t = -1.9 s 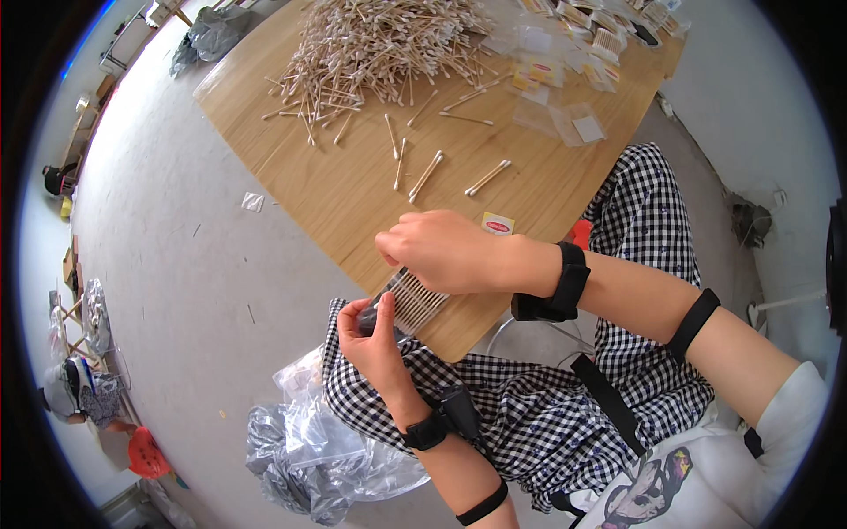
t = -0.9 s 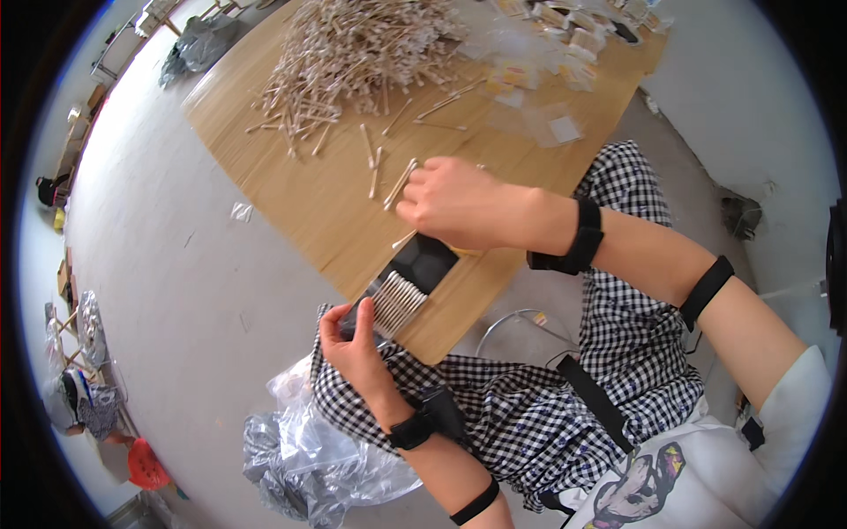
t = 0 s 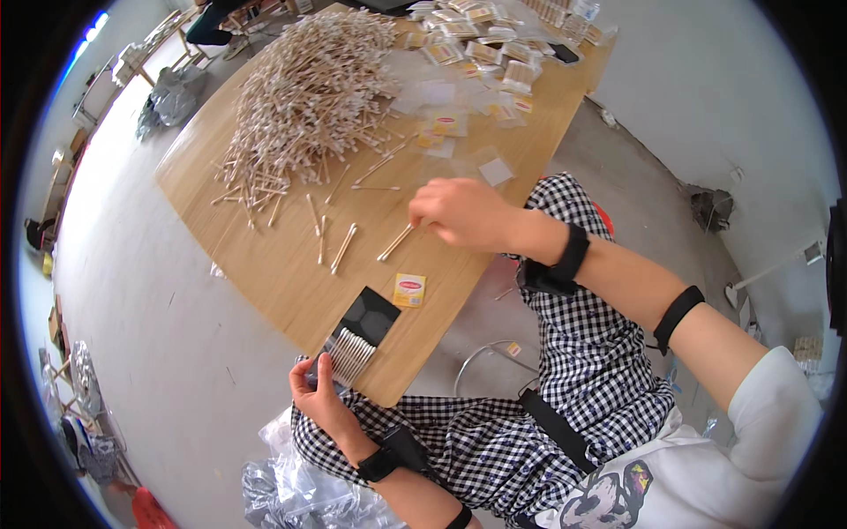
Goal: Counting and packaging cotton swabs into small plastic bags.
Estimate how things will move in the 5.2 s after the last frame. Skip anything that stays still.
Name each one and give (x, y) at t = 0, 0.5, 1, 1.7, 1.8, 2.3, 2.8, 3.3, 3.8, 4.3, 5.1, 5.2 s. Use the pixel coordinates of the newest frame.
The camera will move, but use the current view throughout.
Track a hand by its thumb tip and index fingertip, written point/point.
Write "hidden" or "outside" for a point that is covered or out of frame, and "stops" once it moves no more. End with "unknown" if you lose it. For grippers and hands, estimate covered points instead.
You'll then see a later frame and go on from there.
wooden cotton swab: (394, 242) (370, 231) (344, 323) (334, 338) (336, 335) (341, 326) (346, 322) (333, 340) (339, 331) (333, 338) hidden hidden
left hand: (319, 357)/(310, 362) (328, 353)/(318, 360) (327, 353)/(319, 360) (324, 354)/(316, 359) (324, 355)/(316, 360) (326, 355)/(316, 362) (325, 355)/(316, 361) (325, 354)/(317, 359) (324, 355)/(316, 360) (324, 354)/(318, 360) (315, 356)/(310, 361) (302, 360)/(306, 365)
right hand: (437, 228)/(423, 221) (390, 227)/(386, 222) (361, 301)/(358, 302) (348, 323)/(343, 320) (345, 329)/(344, 329) (361, 305)/(354, 306) (365, 296)/(359, 300) (351, 324)/(344, 326) (359, 310)/(350, 315) (346, 331)/(338, 335) (345, 312)/(325, 304) (357, 297)/(332, 288)

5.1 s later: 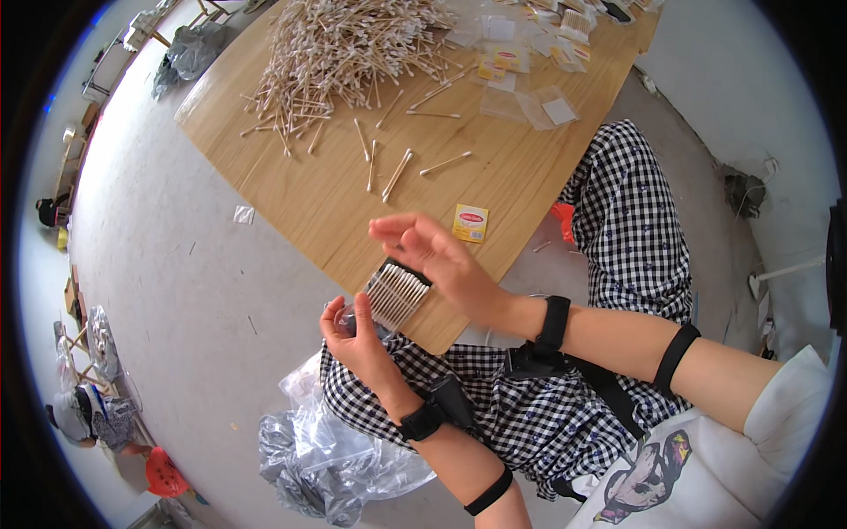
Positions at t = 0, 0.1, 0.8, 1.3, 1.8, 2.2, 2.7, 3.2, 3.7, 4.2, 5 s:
yellow label card: (470, 222) (470, 222) (470, 222) (469, 218) (469, 225) (468, 229) (495, 251) (447, 271) (408, 270) (400, 274) (388, 294)
left hand: (355, 294)/(349, 301) (340, 299)/(344, 306) (343, 299)/(353, 315) (334, 308)/(362, 316) (338, 309)/(361, 315) (335, 310)/(360, 317) (334, 308)/(361, 317) (342, 300)/(354, 312) (355, 291)/(358, 305) stops
right hand: (403, 240)/(375, 234) (419, 222)/(384, 216) (431, 225)/(418, 196) (468, 221)/(476, 200) (470, 223)/(480, 205) (468, 224)/(478, 210) (500, 252)/(522, 239) (453, 267)/(456, 260) (408, 260)/(414, 244) (397, 266)/(404, 250) (392, 287)/(398, 273)

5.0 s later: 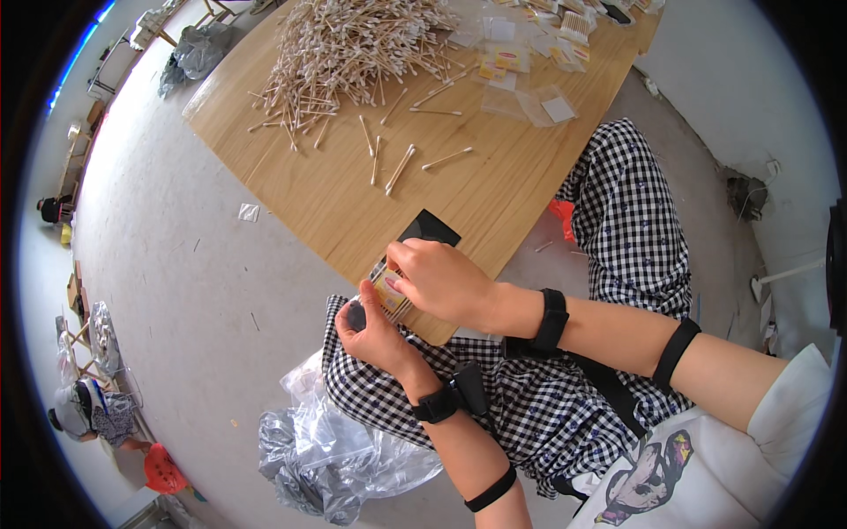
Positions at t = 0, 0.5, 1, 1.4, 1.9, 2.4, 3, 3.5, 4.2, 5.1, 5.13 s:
small clear bag of cotton swabs: (388, 294) (392, 291) (403, 285) stops
wooden cotton swab: (447, 157) (447, 157) (447, 157) (460, 190) hidden hidden hidden hidden hidden hidden hidden
pair of cotton swabs: (400, 169) (400, 169) (400, 169) (400, 169) (453, 207) hidden hidden hidden hidden hidden hidden
bunch of cotton swabs: hidden hidden hidden hidden hidden (452, 216) (457, 216) (451, 199) (452, 203) (435, 218) (437, 215)
left hand: (359, 284)/(361, 298) (361, 287)/(362, 297) (338, 302)/(328, 306) (384, 203)/(356, 189) (370, 171)/(358, 166) (410, 125)/(402, 117) (434, 119)/(426, 99) (438, 216)/(439, 189) (456, 219)/(432, 195) (405, 229)/(404, 222) (409, 224)/(410, 216)
right hand: (394, 282)/(400, 269) (400, 236)/(379, 230) (421, 193)/(393, 169) (459, 195)/(459, 191) (463, 193)/(459, 188) (465, 203)/(463, 199) (462, 204)/(460, 202) (470, 196)/(449, 175) (466, 196)/(441, 178) (458, 199)/(458, 197) (455, 197)/(454, 193)

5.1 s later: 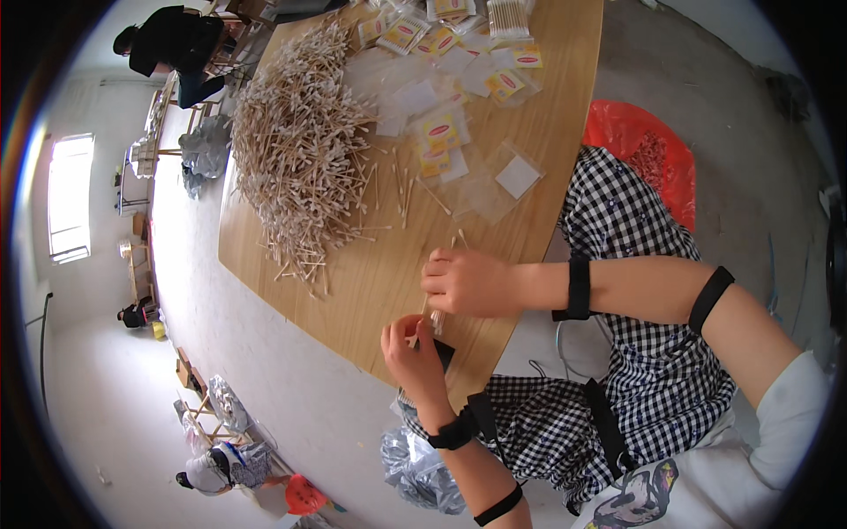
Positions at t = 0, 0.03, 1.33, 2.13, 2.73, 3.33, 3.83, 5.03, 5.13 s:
bunch of cotton swabs: (437, 317) (436, 317) (441, 318) (444, 299) (459, 295) (444, 288) (433, 282) (456, 306) (462, 297)
left hand: (417, 330)/(415, 325) (419, 326)/(418, 319) (417, 291)/(414, 286) (445, 322)/(439, 308) (488, 304)/(427, 298) (496, 288)/(420, 287) (477, 279)/(399, 285) (503, 315)/(424, 314) (517, 308)/(432, 305)
right hand: (449, 298)/(450, 294) (443, 301)/(442, 297) (447, 304)/(437, 298) (487, 241)/(480, 239) (456, 263)/(447, 263) (467, 260)/(457, 259) (464, 262)/(449, 254) (470, 266)/(459, 260) (471, 269)/(458, 263)

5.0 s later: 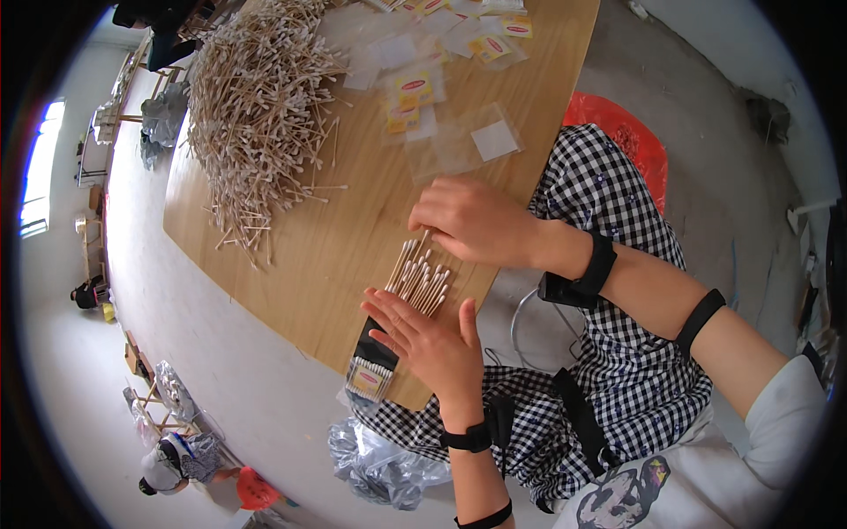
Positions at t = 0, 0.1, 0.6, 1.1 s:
left hand: (469, 295)/(380, 289) (485, 287)/(389, 279) (484, 275)/(388, 270) (376, 366)/(330, 353)
right hand: (436, 236)/(424, 228) (436, 240)/(422, 232) (483, 215)/(474, 205) (446, 288)/(428, 284)

